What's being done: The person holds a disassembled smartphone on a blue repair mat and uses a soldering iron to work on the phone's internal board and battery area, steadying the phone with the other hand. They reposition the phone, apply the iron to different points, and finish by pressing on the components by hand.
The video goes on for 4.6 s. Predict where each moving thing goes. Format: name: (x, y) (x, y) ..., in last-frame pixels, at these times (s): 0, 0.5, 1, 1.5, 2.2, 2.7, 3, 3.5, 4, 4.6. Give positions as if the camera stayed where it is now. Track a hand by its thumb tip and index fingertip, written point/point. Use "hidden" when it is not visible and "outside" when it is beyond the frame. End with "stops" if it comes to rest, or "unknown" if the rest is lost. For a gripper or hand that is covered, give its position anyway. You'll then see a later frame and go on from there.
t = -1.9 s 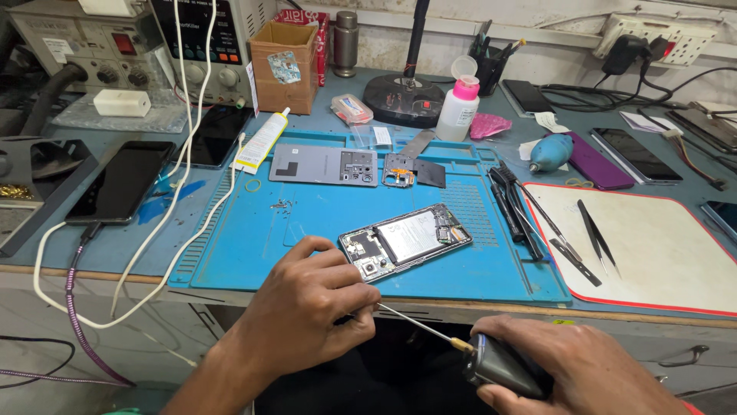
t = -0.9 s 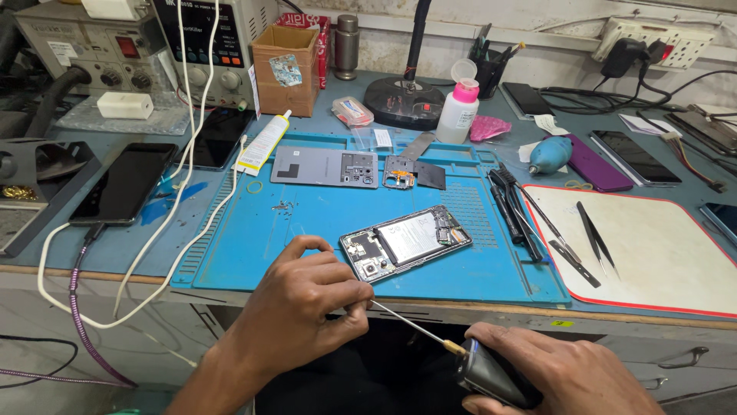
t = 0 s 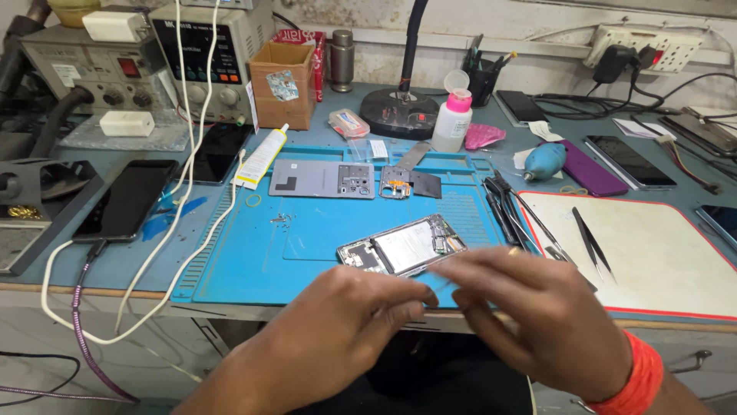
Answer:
dark grey handheld tool with thin metal tip: (334, 334) (288, 321) (364, 361) (374, 357) (388, 362) (299, 341) (296, 355) (289, 329) (322, 286) hidden
left hand: (418, 310)/(427, 301) (403, 325)/(403, 317) (438, 337)/(438, 338) (449, 337)/(453, 343) (457, 337)/(464, 359) (419, 335)/(414, 321) (413, 348)/(430, 329) (404, 341)/(418, 326) (420, 341)/(442, 333) (341, 259)/(358, 227)
right hand: (462, 303)/(441, 266) (477, 318)/(483, 309) (490, 319)/(502, 312) (493, 321)/(508, 306) (498, 317)/(516, 306) (493, 309)/(510, 304) (513, 338)/(517, 343) (475, 342)/(487, 344) (504, 393)/(542, 384) (607, 380)/(586, 361)

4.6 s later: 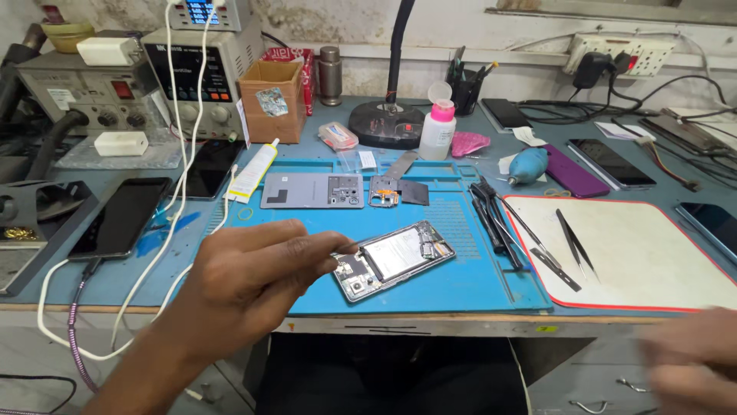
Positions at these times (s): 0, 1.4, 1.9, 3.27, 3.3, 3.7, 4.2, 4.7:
left hand: (331, 267)/(346, 235) (435, 267)/(448, 213) (449, 254)/(497, 196) (364, 304)/(362, 216) (365, 303)/(363, 216) (365, 300)/(366, 220) stops
right hand: (599, 378)/(577, 360) (514, 292)/(496, 261) (521, 285)/(503, 247) (491, 288)/(482, 268) (493, 292)/(478, 272) (494, 295)/(485, 280) (487, 287)/(491, 268) (471, 281)/(483, 259)

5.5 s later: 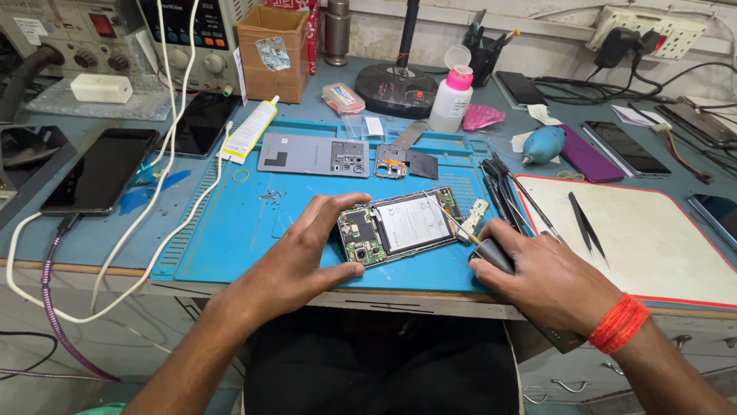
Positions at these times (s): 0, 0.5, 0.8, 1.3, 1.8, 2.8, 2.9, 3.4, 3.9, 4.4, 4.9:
dark grey handheld tool with thin metal tip: (506, 266) (499, 265) (502, 266) (503, 266) (499, 265) (510, 262) (518, 260) (530, 257) (528, 259) (519, 260) (500, 265)
right hand: (480, 272)/(488, 253) (469, 266)/(484, 242) (477, 269)/(490, 245) (479, 277)/(485, 260) (468, 267)/(483, 242) (477, 258)/(497, 242) (485, 258)/(509, 244) (497, 254)/(518, 241) (492, 255)/(513, 243) (487, 257)/(509, 246) (464, 266)/(479, 241)

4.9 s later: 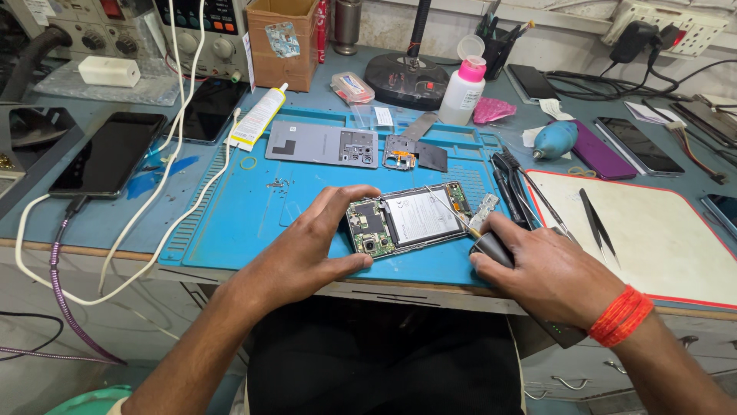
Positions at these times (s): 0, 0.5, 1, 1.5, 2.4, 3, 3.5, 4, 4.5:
dark grey handheld tool with thin metal tip: (507, 261) (510, 261) (504, 262) (499, 261) (533, 257) (523, 261) (516, 262) (513, 261) (504, 262)
right hand: (470, 261)/(486, 236) (490, 266)/(502, 251) (480, 269)/(489, 241) (469, 263)/(481, 232) (501, 260)/(535, 254) (518, 280)/(499, 262) (507, 278)/(493, 261) (490, 262)/(521, 265) (482, 273)/(499, 258)

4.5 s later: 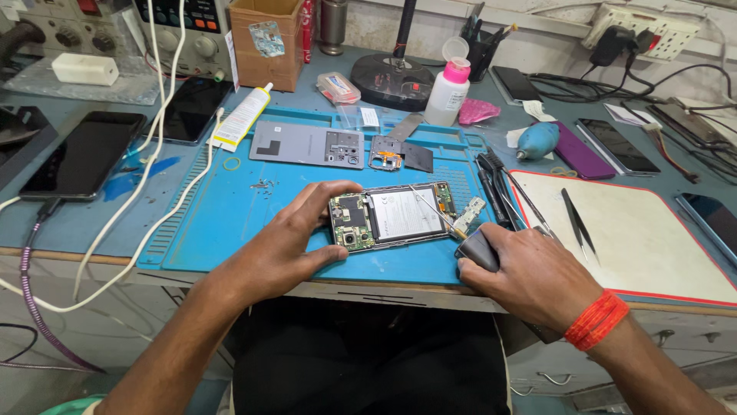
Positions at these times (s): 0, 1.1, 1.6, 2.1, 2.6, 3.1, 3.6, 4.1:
dark grey handheld tool with thin metal tip: (489, 261) (471, 261) (464, 261) (460, 261) (496, 258) (491, 259) (489, 258) (484, 259)
right hand: (468, 272)/(485, 257) (454, 272)/(473, 255) (442, 266)/(463, 248) (433, 270)/(446, 230) (467, 258)/(502, 262) (467, 266)/(500, 260) (464, 261)/(503, 268) (459, 261)/(494, 260)

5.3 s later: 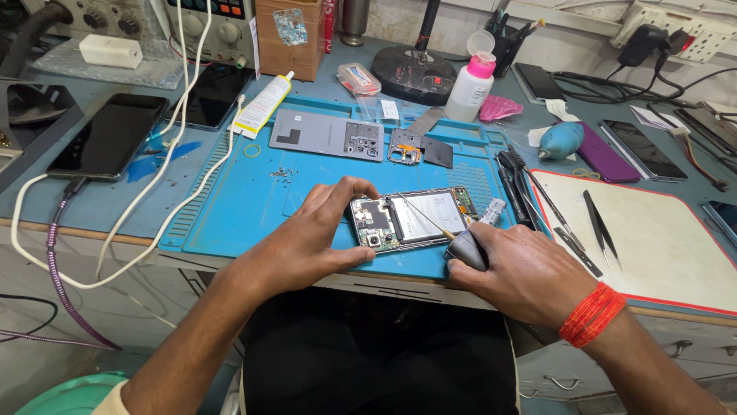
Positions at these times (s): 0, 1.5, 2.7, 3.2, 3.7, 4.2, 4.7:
dark grey handheld tool with thin metal tip: (478, 261) (467, 263) (476, 262) (507, 257) (506, 258) (507, 257) (514, 258)
right hand: (450, 265)/(482, 255) (440, 267)/(469, 255) (447, 268)/(475, 257) (478, 258)/(515, 264) (481, 259)/(522, 267) (480, 259)/(516, 264) (500, 272)/(520, 263)

